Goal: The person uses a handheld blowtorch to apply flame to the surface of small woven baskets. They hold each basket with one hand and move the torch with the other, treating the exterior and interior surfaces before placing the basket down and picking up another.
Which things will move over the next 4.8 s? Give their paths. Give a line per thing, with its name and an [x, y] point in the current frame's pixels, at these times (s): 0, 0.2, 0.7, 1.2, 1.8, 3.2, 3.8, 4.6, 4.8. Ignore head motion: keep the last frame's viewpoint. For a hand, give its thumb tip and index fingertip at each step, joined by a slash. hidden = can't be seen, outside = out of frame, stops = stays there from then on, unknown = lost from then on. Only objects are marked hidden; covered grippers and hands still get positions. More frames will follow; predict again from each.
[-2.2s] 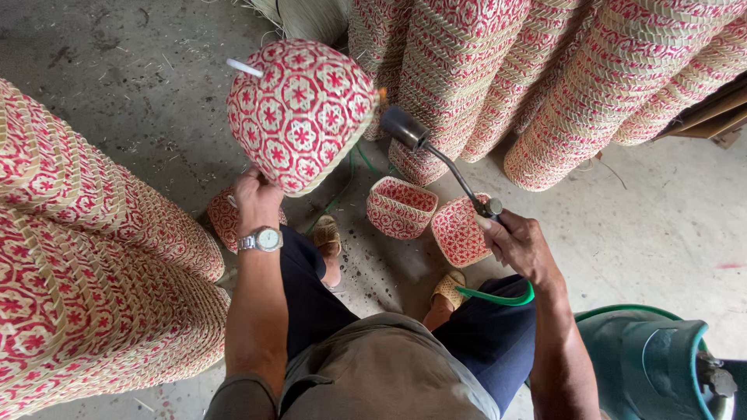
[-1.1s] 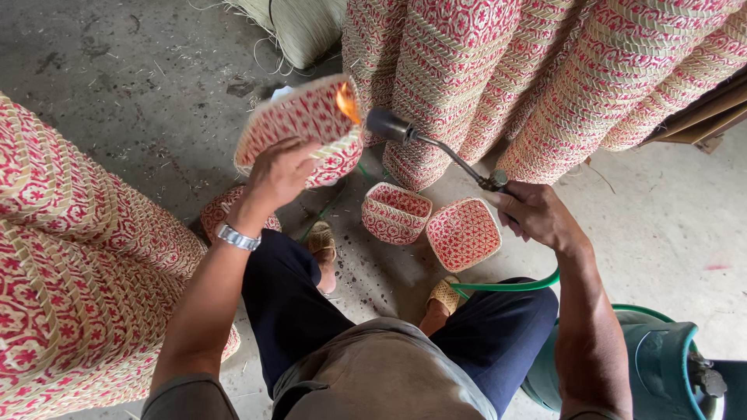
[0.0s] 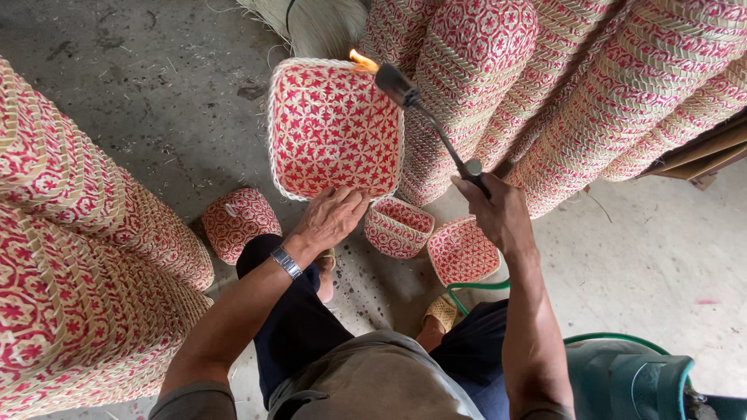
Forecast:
handheld blowtorch with green hose: [432, 124] [452, 126] [454, 124] [430, 138] [379, 209] [404, 167] [385, 185] [424, 176] [418, 184]
red and cream woven basket: [336, 128] [339, 139] [362, 173] [394, 248] [378, 195] [348, 179] [357, 170] [329, 152] [326, 152]
left hand: [356, 209]/[363, 194] [373, 208]/[379, 192] [416, 243]/[409, 213] [346, 243]/[345, 225] [337, 225]/[338, 216] [326, 217]/[311, 199] [336, 217]/[326, 202] [323, 207]/[313, 199] [324, 208]/[314, 199]
right hand: [460, 184]/[470, 196] [437, 199]/[447, 215] [430, 191]/[440, 208] [443, 205]/[461, 214] [414, 254]/[424, 253] [438, 217]/[445, 215] [409, 225]/[418, 221] [447, 229]/[455, 224] [445, 234]/[452, 230]

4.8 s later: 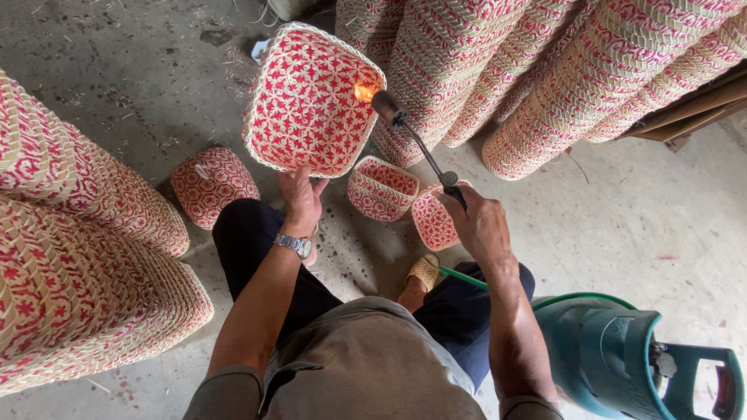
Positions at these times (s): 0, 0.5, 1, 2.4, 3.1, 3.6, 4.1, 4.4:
handheld blowtorch with green hose: [418, 142] [410, 138] [385, 162] [481, 99] [475, 115] [454, 113] [396, 109] [388, 110]
red and cream woven basket: [313, 102] [313, 91] [307, 88] [365, 146] [380, 191] [294, 109] [199, 173] [196, 185]
left hand: [310, 165]/[299, 155] [311, 158]/[294, 146] [307, 152]/[296, 143] [336, 202]/[331, 183] [324, 204]/[338, 185] [241, 109]/[241, 109] [202, 170]/[188, 168] [206, 183]/[186, 181]
right hand: [443, 198]/[450, 194] [435, 191]/[450, 193] [420, 209]/[432, 202] [449, 167]/[458, 177] [447, 186]/[451, 197] [440, 184]/[444, 200] [401, 183]/[410, 187] [395, 183]/[403, 182]

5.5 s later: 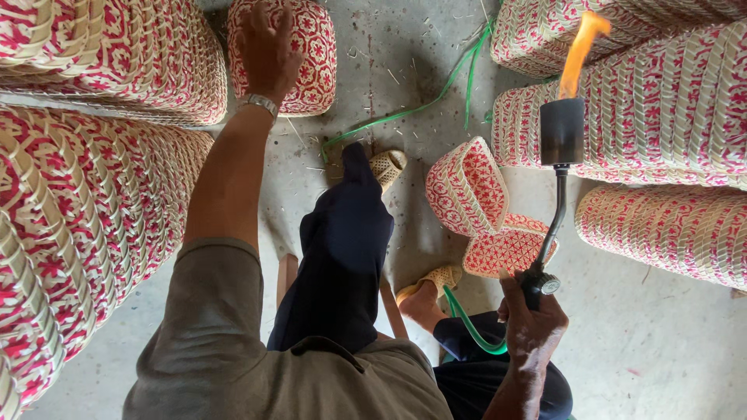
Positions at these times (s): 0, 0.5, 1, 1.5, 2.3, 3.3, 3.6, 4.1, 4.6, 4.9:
handheld blowtorch with green hose: [560, 196] [554, 205] [550, 231] [529, 228] [561, 234] [644, 272] [648, 282] [610, 304] [670, 321] [691, 336]
red and cream woven basket: [284, 56] [288, 54] [331, 73] stops
red and cream woven basket: [476, 184] [476, 184] [476, 184] [445, 171] [485, 250] [486, 254] [547, 280] [560, 176] [587, 149] [570, 108]
red and cream woven basket: [452, 199] [452, 199] [452, 199] [432, 204] [539, 319] outside outside outside stops
left hand: [293, 50]/[285, 11] [300, 71]/[318, 49] [407, 136]/[422, 108] [432, 195]/[427, 191] [501, 275]/[484, 281] [485, 294]/[480, 290] [503, 307]/[504, 298] [554, 145]/[521, 148] [631, 76]/[533, 91] outside/[504, 24]
right hand: [506, 277]/[512, 276] [506, 281]/[511, 276] [506, 290]/[507, 292] [495, 291]/[501, 290] [496, 286]/[525, 296] [554, 299]/[570, 311] [562, 305]/[552, 310] [565, 373]/[546, 369] [632, 412]/[622, 402] outside

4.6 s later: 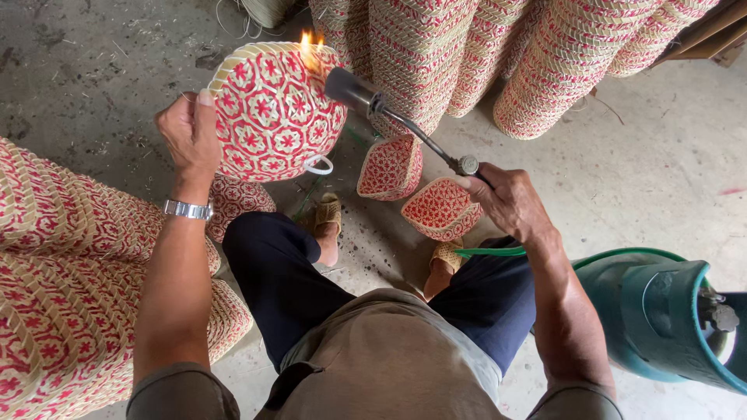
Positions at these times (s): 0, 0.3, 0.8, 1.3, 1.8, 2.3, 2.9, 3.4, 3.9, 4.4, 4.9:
handheld blowtorch with green hose: [403, 124] [408, 118] [413, 116] [404, 131] [404, 137] [390, 161] [400, 150] [405, 137] [415, 130] [373, 138] [430, 141]
red and cream woven basket: [275, 112] [260, 109] [236, 103] [226, 90] [219, 85] [235, 72] [251, 69] [246, 75] [270, 99] [294, 108] [269, 100]
left hand: [204, 92]/[209, 121] [173, 85]/[183, 117] [148, 93]/[168, 82] [129, 109]/[155, 75] [133, 109]/[163, 75] [174, 107]/[204, 71] [187, 120]/[210, 90] [167, 105]/[188, 82] [201, 108]/[221, 121] [250, 116]/[264, 128] [218, 103]/[242, 88]
right hand: [462, 181]/[477, 184] [476, 174]/[491, 177] [482, 176]/[490, 186] [473, 185]/[485, 194] [467, 190]/[479, 198] [444, 211]/[449, 209] [451, 201]/[459, 212] [458, 196]/[466, 206] [468, 185]/[473, 196] [444, 185]/[453, 185] [475, 203]/[482, 216]

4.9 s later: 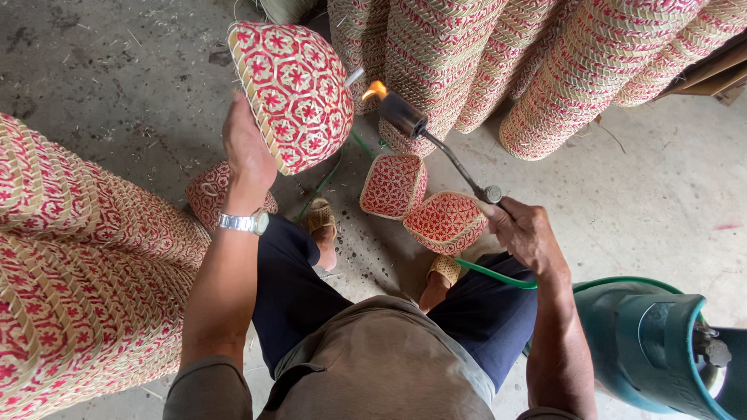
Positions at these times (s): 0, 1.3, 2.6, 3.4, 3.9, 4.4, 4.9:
handheld blowtorch with green hose: [441, 147] [404, 136] [422, 79] [478, 79] [473, 87] [422, 118] [376, 189]
red and cream woven basket: [292, 96] [333, 117] [317, 101] [350, 109] [392, 163] [398, 225] [378, 173]
left hand: [237, 97]/[261, 83] [313, 127]/[319, 121] [323, 185]/[331, 166] [370, 186]/[379, 166] [393, 196]/[369, 158] [349, 206]/[352, 205] [334, 200]/[332, 184]
right hand: [482, 211]/[487, 224] [461, 187]/[472, 182] [469, 128]/[477, 137] [443, 155]/[458, 165] [455, 161]/[471, 176] [445, 183]/[466, 189] [409, 226]/[418, 219]

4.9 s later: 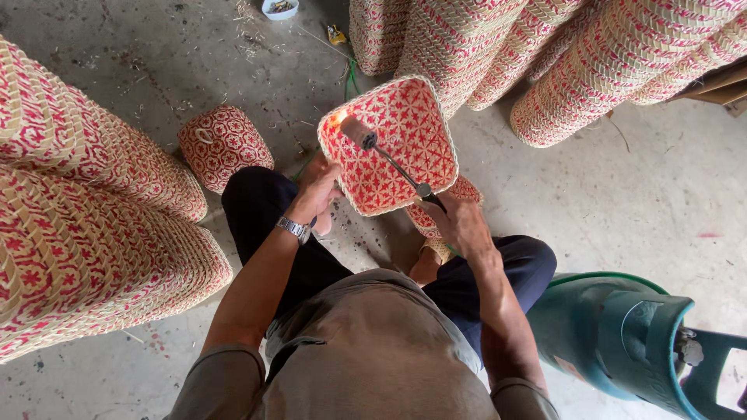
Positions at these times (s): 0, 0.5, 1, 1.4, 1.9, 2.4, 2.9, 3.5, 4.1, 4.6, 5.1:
handheld blowtorch with green hose: [391, 161] [382, 154] [418, 127] [444, 141] [453, 138] [455, 125] [431, 114] [433, 128] [419, 149] [424, 138] [406, 140]
red and cream woven basket: [389, 145] [375, 131] [368, 134] [361, 122] [348, 107] [329, 82] [370, 93] [367, 86] [353, 78] [355, 70] [369, 77]
left hand: [339, 166]/[338, 149] [336, 164]/[333, 152] [332, 162]/[323, 146] [326, 161]/[322, 152] [313, 150]/[310, 142] [292, 129]/[288, 114] [341, 143]/[336, 127] [342, 142]/[330, 131] [335, 150]/[305, 130] [335, 143]/[307, 122] [337, 147]/[324, 131]
right hand: [421, 205]/[430, 199] [418, 204]/[422, 194] [438, 185]/[446, 182] [462, 196]/[472, 202] [474, 195]/[480, 212] [483, 186]/[489, 212] [443, 168]/[453, 175] [456, 181]/[468, 191] [446, 194]/[454, 182] [445, 188]/[464, 197] [433, 181]/[449, 186]

